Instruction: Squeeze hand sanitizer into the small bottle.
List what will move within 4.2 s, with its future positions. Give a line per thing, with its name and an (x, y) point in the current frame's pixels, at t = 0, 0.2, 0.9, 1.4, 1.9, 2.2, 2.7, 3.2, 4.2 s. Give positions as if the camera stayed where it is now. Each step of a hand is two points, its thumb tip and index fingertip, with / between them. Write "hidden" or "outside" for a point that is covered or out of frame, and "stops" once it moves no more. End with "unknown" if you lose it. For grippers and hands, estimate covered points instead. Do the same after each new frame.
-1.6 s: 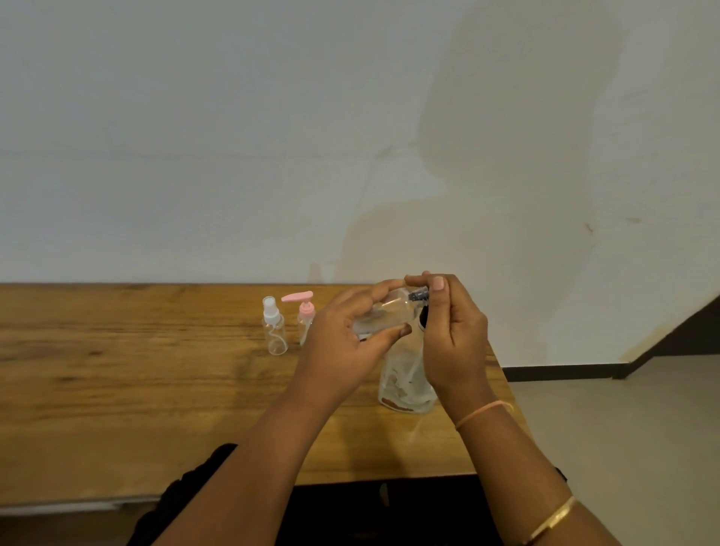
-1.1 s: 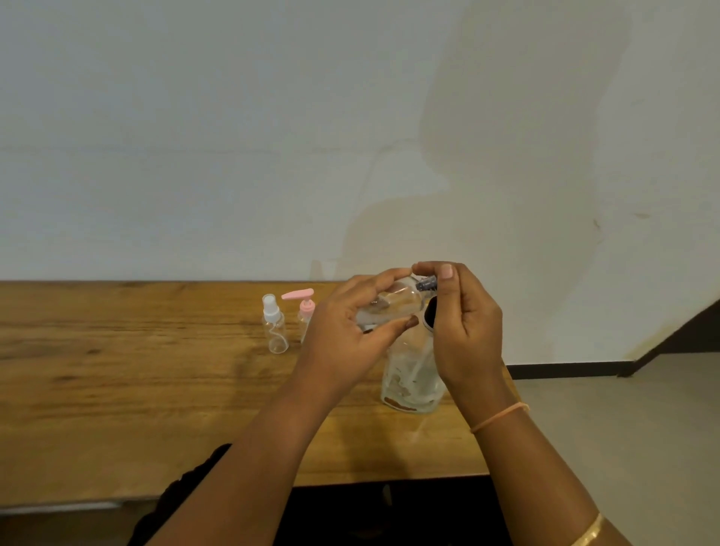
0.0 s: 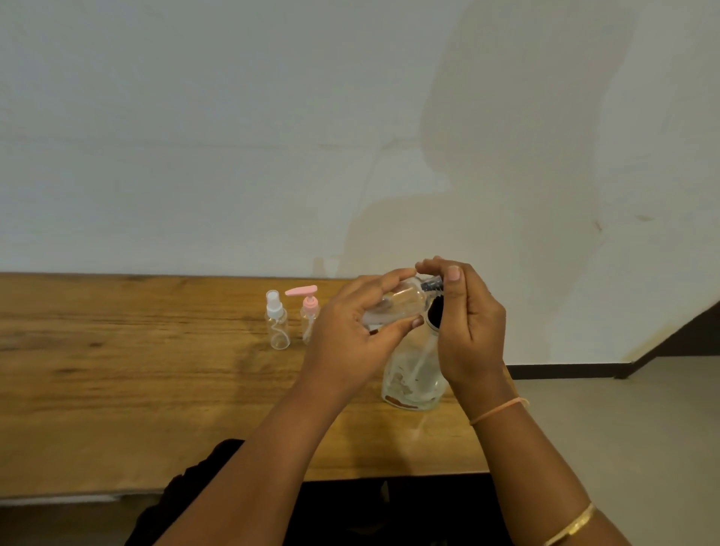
right hand: (459, 267)/(424, 260) (455, 273)/(426, 272) (457, 274)/(423, 271) (455, 278)/(425, 273) (451, 275)/(421, 271) (459, 268)/(423, 260) (459, 269)/(431, 254) (456, 269)/(432, 247) (464, 273)/(433, 253)

